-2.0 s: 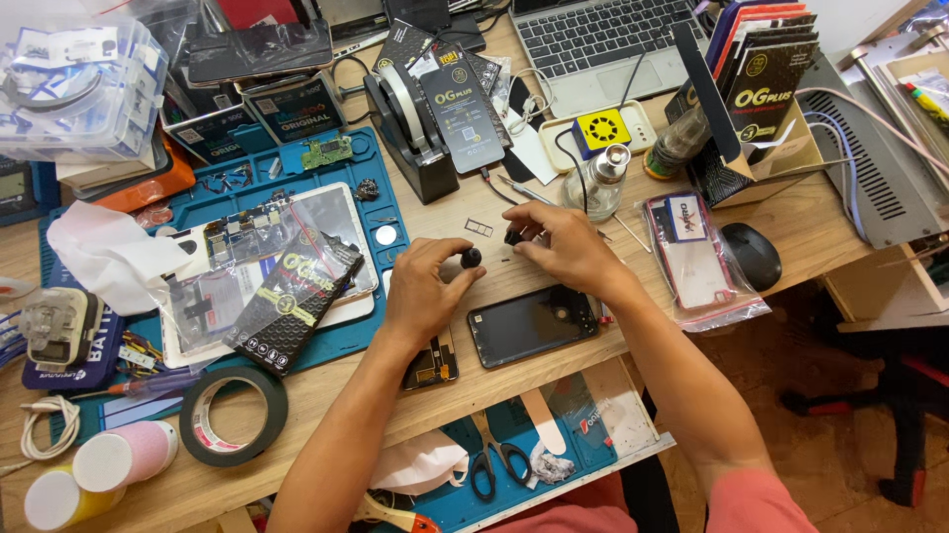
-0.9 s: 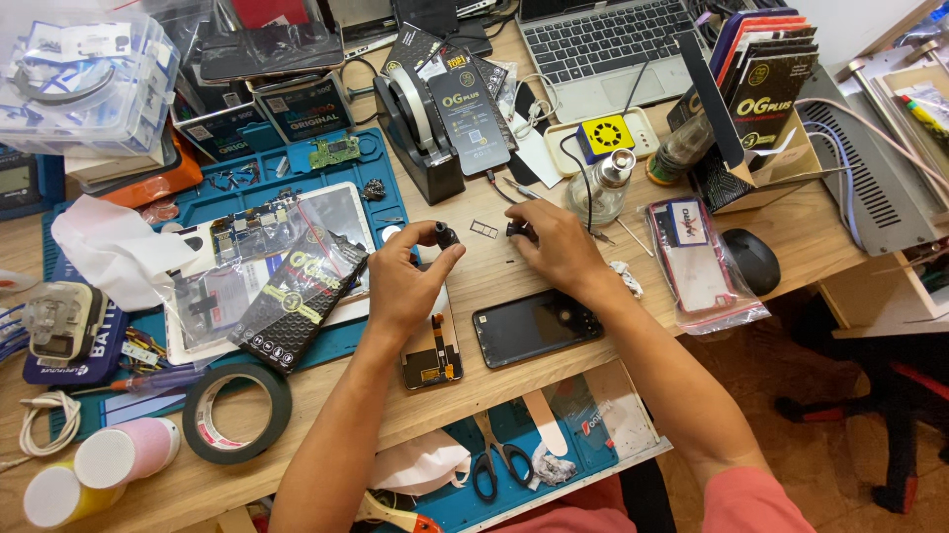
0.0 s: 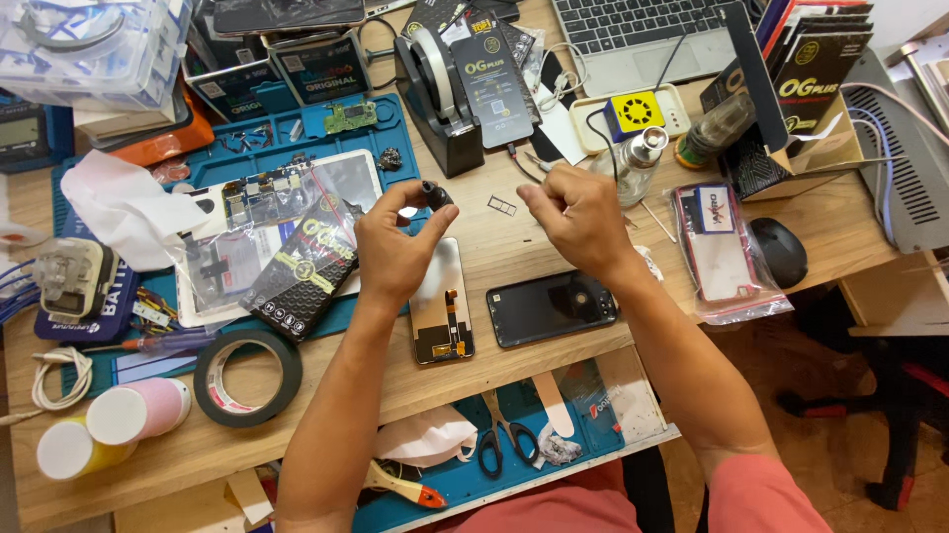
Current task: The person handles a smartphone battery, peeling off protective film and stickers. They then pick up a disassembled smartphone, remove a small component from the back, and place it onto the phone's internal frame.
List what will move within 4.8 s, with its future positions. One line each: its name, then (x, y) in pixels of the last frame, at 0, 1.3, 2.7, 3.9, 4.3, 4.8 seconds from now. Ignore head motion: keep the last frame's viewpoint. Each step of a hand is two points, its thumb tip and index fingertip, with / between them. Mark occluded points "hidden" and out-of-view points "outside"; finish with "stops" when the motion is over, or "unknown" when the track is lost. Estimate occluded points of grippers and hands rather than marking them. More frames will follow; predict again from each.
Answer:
small black glue bottle: (436, 197) (556, 226) (447, 250) stops
left hand: (457, 208)/(440, 191) (436, 320)/(417, 299) (415, 247)/(413, 247) stops
right hand: (520, 185)/(552, 213) (553, 236)/(551, 209) (463, 248)/(451, 241) stops

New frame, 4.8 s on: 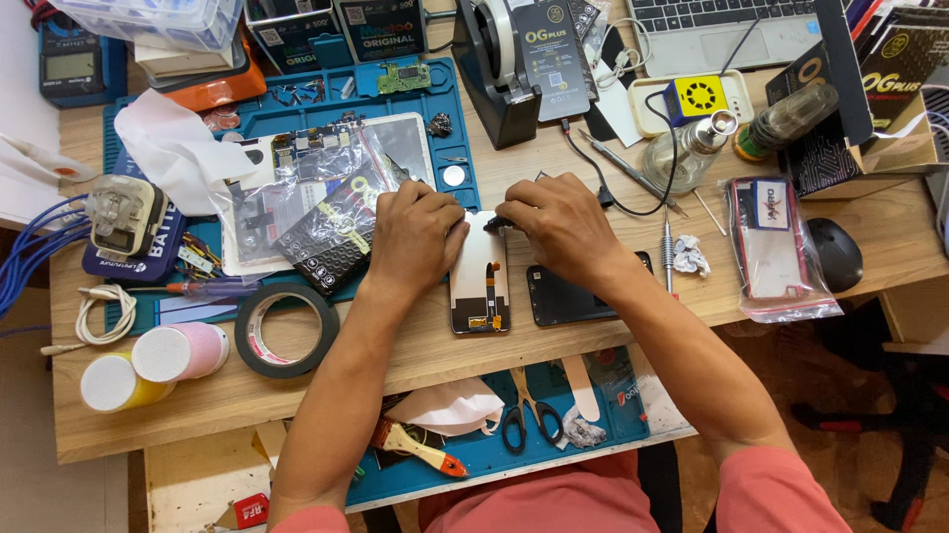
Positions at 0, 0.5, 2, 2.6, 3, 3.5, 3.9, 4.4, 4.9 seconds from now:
small black glue bottle: (500, 222) (514, 214) (644, 130) (561, 147) (561, 163) stops
tiny dark phone component: (600, 215) (600, 215) (600, 215) (600, 215) (600, 215) (585, 232) (572, 246) (555, 265) (543, 287)
left hand: (465, 217)/(463, 216) (465, 217)/(465, 216) (469, 218)/(465, 214) (472, 219)/(468, 213) (472, 220)/(468, 213) (472, 219)/(468, 212) (472, 220)/(468, 211) (545, 277)/(552, 253) (535, 283)/(544, 281)
right hand: (513, 219)/(506, 215) (527, 215)/(515, 201) (632, 146)/(645, 110) (561, 165)/(558, 133) (592, 171)/(593, 125) (590, 194)/(607, 206) (582, 215)/(577, 211) (563, 256)/(596, 178) (555, 285)/(589, 227)

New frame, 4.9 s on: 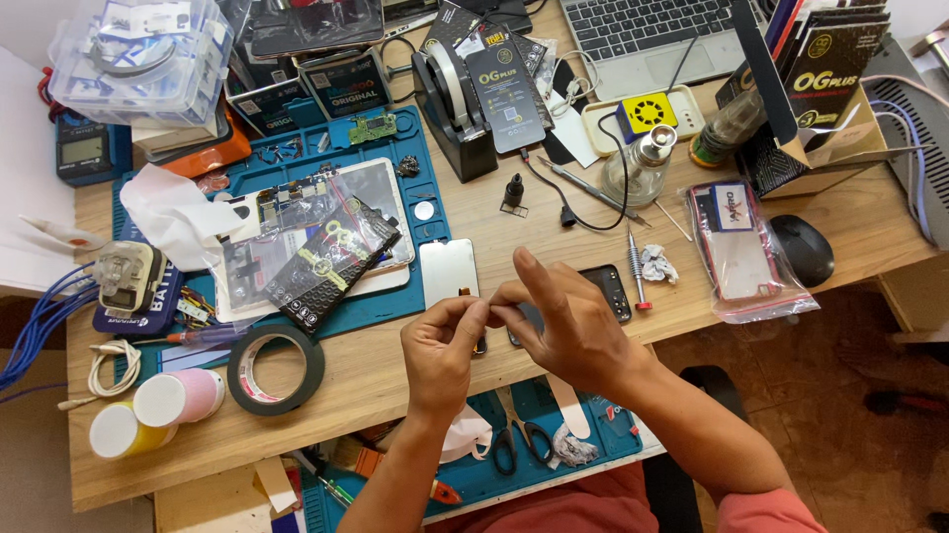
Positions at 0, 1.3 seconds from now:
tiny dark phone component: (488, 306) (480, 332)
left hand: (485, 303)/(494, 301) (474, 343)/(478, 329)
right hand: (499, 304)/(509, 248) (484, 337)/(488, 328)

